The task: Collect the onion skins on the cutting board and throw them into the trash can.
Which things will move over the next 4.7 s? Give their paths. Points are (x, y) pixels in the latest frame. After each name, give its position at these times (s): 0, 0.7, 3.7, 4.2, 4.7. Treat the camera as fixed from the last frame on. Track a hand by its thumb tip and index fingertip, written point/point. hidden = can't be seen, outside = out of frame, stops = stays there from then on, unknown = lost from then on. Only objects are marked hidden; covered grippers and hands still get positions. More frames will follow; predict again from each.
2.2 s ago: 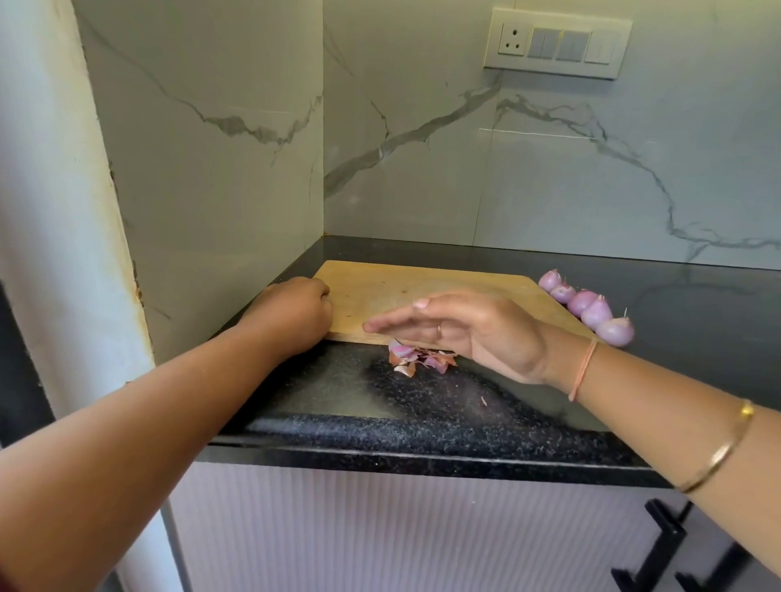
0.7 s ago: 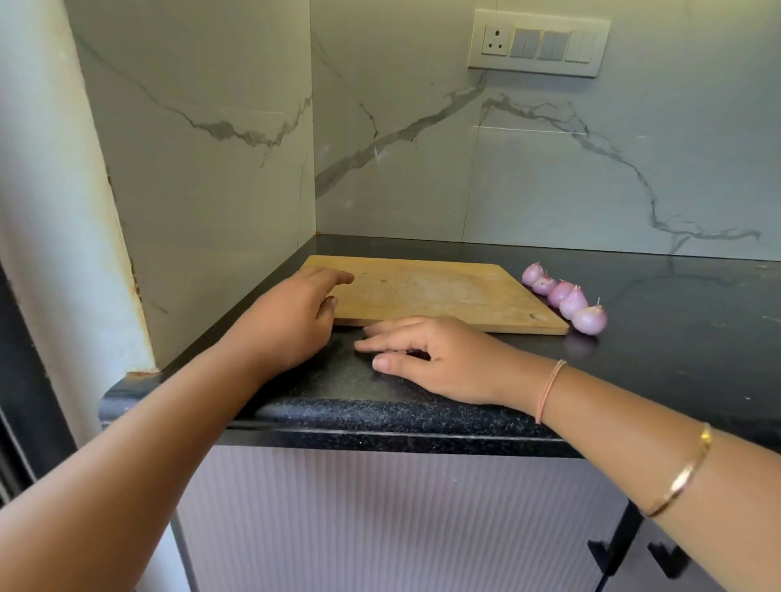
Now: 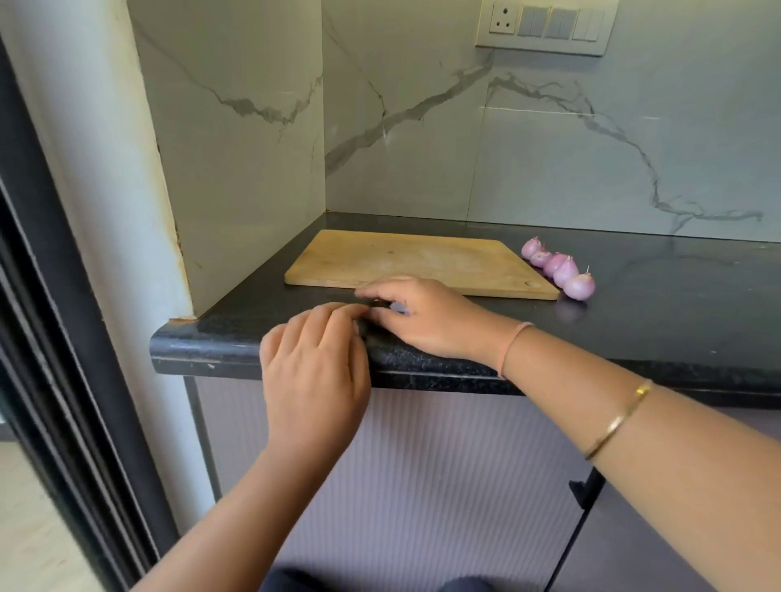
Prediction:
left hand: (346, 332)/(360, 316) (443, 416)/(455, 441) unknown
right hand: (367, 308)/(353, 292) (407, 313)/(394, 305) (519, 398)/(478, 385) unknown

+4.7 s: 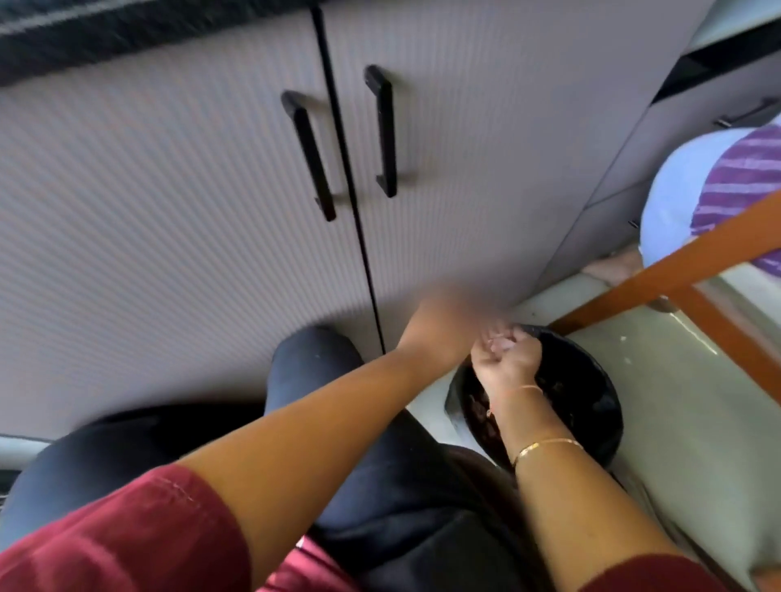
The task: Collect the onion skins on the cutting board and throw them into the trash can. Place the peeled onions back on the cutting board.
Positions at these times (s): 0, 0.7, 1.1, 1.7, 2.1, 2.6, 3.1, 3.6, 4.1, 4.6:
left hand: (473, 309)/(464, 292) (461, 315)/(454, 300) (328, 298)/(333, 288) outside outside outside outside outside outside outside
right hand: (510, 346)/(485, 331) (519, 361)/(521, 367) (376, 305)/(369, 302) outside outside outside outside outside outside outside

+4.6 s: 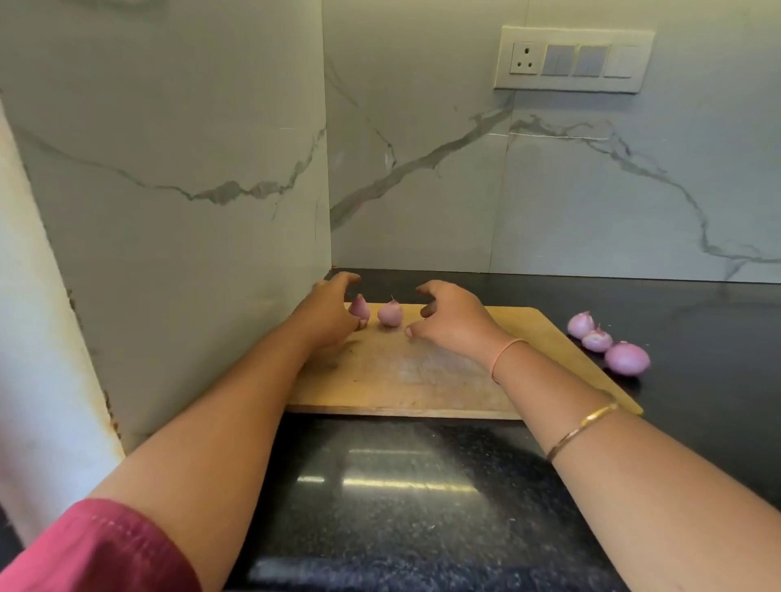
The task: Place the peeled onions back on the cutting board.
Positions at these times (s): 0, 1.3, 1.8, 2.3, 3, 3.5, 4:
large peeled onion: (627, 359) (626, 355) (604, 329) (404, 324) (390, 327) stops
small peeled onion: (597, 341) (611, 339) (492, 297) (356, 321) (365, 326) (373, 330) hidden
left hand: (367, 319)/(359, 275) (598, 336)/(614, 331) (487, 301)/(494, 279) (366, 316)/(349, 289) (376, 301)/(355, 265) (488, 374)/(491, 373) (445, 338)/(452, 337)
right hand: (403, 328)/(415, 285) (605, 364)/(621, 341) (583, 339)/(593, 311) (393, 327)/(397, 306) (421, 322)/(427, 292) (574, 317)/(575, 288) (567, 308)/(565, 300)

